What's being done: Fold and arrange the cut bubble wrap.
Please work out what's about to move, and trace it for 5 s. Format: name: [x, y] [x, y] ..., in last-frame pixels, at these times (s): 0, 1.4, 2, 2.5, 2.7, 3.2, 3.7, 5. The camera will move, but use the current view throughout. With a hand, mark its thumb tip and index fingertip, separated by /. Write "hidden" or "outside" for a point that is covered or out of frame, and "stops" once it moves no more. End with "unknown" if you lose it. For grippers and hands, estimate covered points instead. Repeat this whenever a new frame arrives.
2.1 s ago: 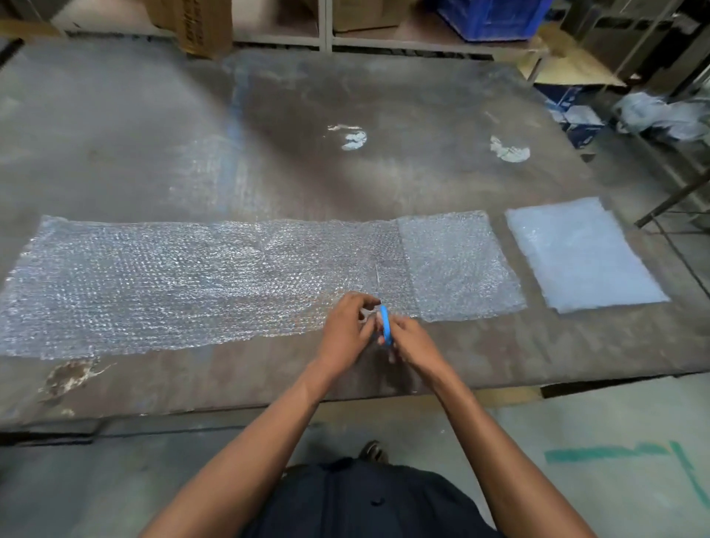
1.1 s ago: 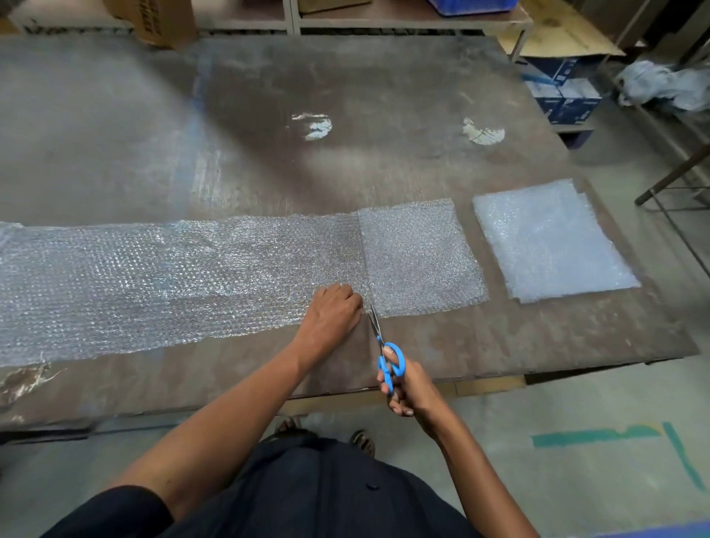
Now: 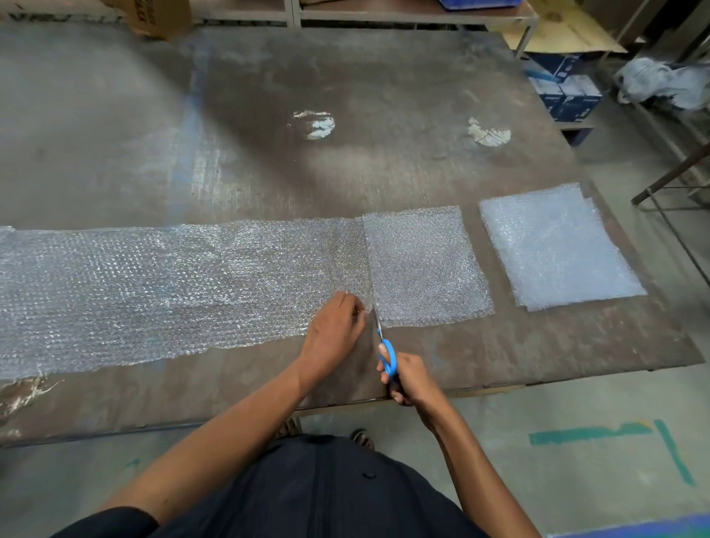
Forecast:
blue-handled scissors: [384, 343] [377, 307] [374, 295] [374, 287] [372, 282] [368, 272] [367, 262] [365, 235]
long bubble wrap strip: [213, 287] [208, 290] [207, 291] [209, 291] [207, 291] [206, 292] [200, 292] [179, 296]
right hand: [381, 346]/[380, 372] [377, 310]/[373, 334] [377, 293]/[372, 321] [376, 282]/[369, 309] [370, 281]/[366, 306] [366, 270]/[363, 295] [368, 257]/[363, 285] [363, 234]/[362, 257]

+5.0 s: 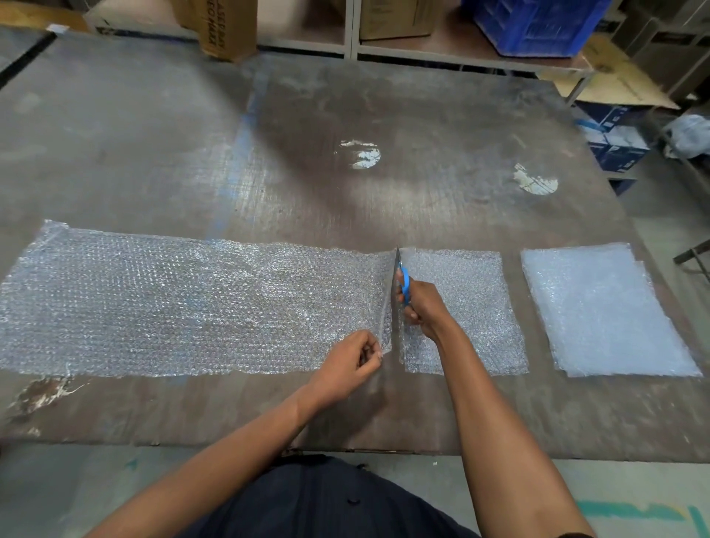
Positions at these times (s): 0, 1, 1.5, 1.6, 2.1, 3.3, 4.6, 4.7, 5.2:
blue-handled scissors: [403, 274] [451, 332] [475, 334] [477, 327] [416, 291] [336, 309] [276, 425] [275, 422] [276, 411]
long bubble wrap strip: [205, 305] [219, 302] [219, 302] [219, 302] [219, 302] [219, 302] [220, 292] stops
square cut bubble wrap pieces: [463, 311] [488, 344] [498, 360] [495, 356] [416, 318] [363, 315] [356, 323] stops
left hand: [379, 355]/[376, 354] [440, 350]/[419, 334] [462, 346]/[445, 347] [464, 336]/[449, 339] [411, 305]/[383, 242] [320, 308]/[320, 274] [274, 372]/[270, 370] stops
right hand: [401, 272]/[396, 296] [456, 348]/[460, 337] [475, 348]/[475, 348] [476, 343]/[476, 339] [404, 307]/[409, 298] [342, 324]/[348, 311] [272, 427]/[261, 468] [273, 422]/[261, 462] [272, 409]/[263, 439]

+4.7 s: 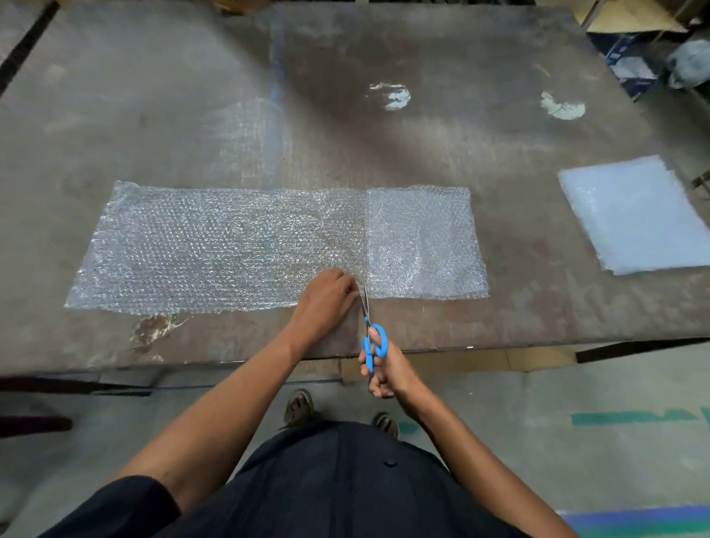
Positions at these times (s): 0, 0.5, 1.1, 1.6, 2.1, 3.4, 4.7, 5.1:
blue-handled scissors: [369, 328] [367, 321] [364, 297] [364, 280] [362, 269] [368, 256] [368, 251] [365, 240]
long bubble wrap strip: [266, 249] [266, 250] [266, 253] [263, 252] [263, 252] [252, 259] [237, 264] [229, 268]
left hand: [357, 292]/[351, 291] [354, 293]/[349, 292] [351, 294]/[346, 294] [349, 293]/[342, 292] [342, 293]/[339, 293] [353, 296]/[342, 275] [351, 250]/[348, 236] [344, 241]/[336, 242]
right hand: [368, 328]/[362, 362] [364, 319]/[359, 345] [364, 294]/[355, 322] [364, 272]/[355, 303] [360, 264]/[354, 289] [363, 245]/[361, 276] [363, 245]/[363, 274] [364, 232]/[362, 264]

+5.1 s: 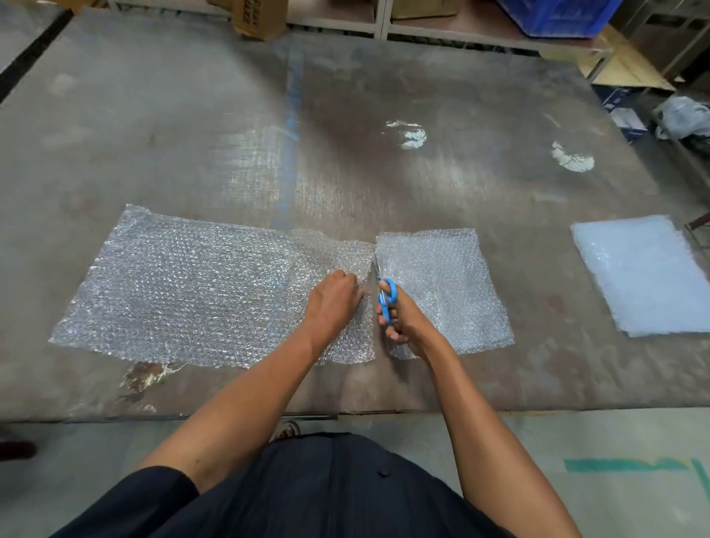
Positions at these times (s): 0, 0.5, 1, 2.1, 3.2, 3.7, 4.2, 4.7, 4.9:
blue-handled scissors: [383, 288] [377, 270] [379, 270] [446, 304] [300, 284] [289, 294] [252, 331] [234, 397] [229, 418]
long bubble wrap strip: [227, 295] [224, 297] [225, 295] [238, 285] stops
square cut bubble wrap pieces: [443, 291] [443, 291] [443, 291] [468, 315] [347, 295] [332, 303] stops
left hand: [358, 286]/[350, 285] [360, 288]/[355, 288] [356, 278]/[346, 283] [430, 322]/[398, 314] [310, 307]/[295, 254] [275, 302]/[277, 270] [239, 327]/[244, 316] [230, 358]/[234, 351] [227, 358]/[231, 351]
right hand: [382, 281]/[378, 314] [373, 267]/[366, 293] [375, 266]/[374, 290] [448, 318]/[451, 315] [299, 301]/[308, 288] [290, 318]/[299, 301] [245, 339]/[245, 362] [225, 406]/[220, 438] [224, 420]/[216, 455]

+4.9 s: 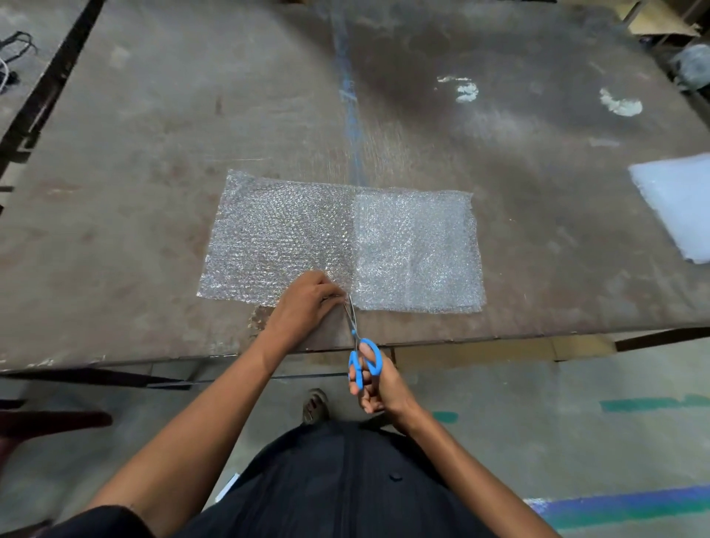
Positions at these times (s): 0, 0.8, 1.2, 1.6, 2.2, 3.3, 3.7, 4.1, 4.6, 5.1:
blue-handled scissors: [359, 344] [347, 328] [355, 326] [349, 312] [349, 294] [347, 278] [347, 272] [350, 266] [350, 262] [348, 248]
long bubble wrap strip: [305, 245] [300, 244] [304, 244] [301, 244] [297, 245] [292, 245] [289, 244] stops
left hand: [342, 297]/[341, 292] [334, 297]/[334, 297] [333, 292]/[329, 293] [333, 292]/[329, 294] [332, 293]/[329, 296] [320, 282]/[321, 288] [323, 286]/[320, 293] [319, 281]/[318, 290] [311, 274]/[312, 284] [313, 280]/[312, 289]
right hand: [358, 344]/[351, 376] [344, 328]/[336, 357] [355, 322]/[344, 355] [348, 305]/[337, 338] [346, 288]/[338, 318] [350, 271]/[337, 306] [345, 266]/[338, 296] [348, 262]/[341, 293] [353, 258]/[345, 288] [344, 246]/[339, 272]

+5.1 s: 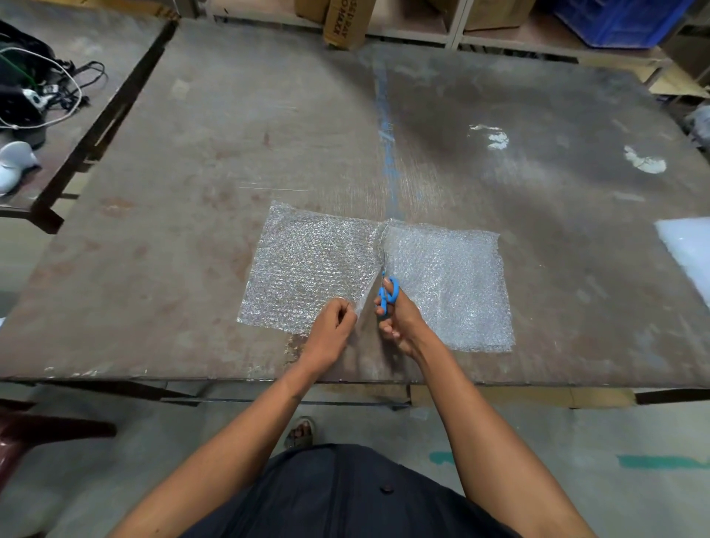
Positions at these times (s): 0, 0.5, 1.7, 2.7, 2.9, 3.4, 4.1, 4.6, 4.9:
blue-handled scissors: [387, 283] [387, 280] [384, 260] [373, 251] [373, 254] [377, 245] [380, 239] [391, 248] [393, 253]
long bubble wrap strip: [314, 271] [313, 271] [309, 269] [302, 270] [302, 271] [303, 268] [303, 269] [291, 266] [294, 268]
left hand: [352, 311]/[350, 320] [340, 302]/[341, 313] [347, 314]/[341, 320] [346, 316]/[340, 322] [340, 311]/[335, 319] [325, 301]/[323, 314] [323, 303]/[323, 319] [324, 302]/[322, 306] [356, 291]/[342, 270]
right hand: [383, 281]/[376, 305] [384, 276]/[380, 302] [384, 258]/[377, 284] [369, 250]/[365, 271] [371, 253]/[365, 275] [377, 238]/[370, 267] [378, 237]/[372, 256] [392, 256]/[396, 274] [389, 261]/[390, 280]

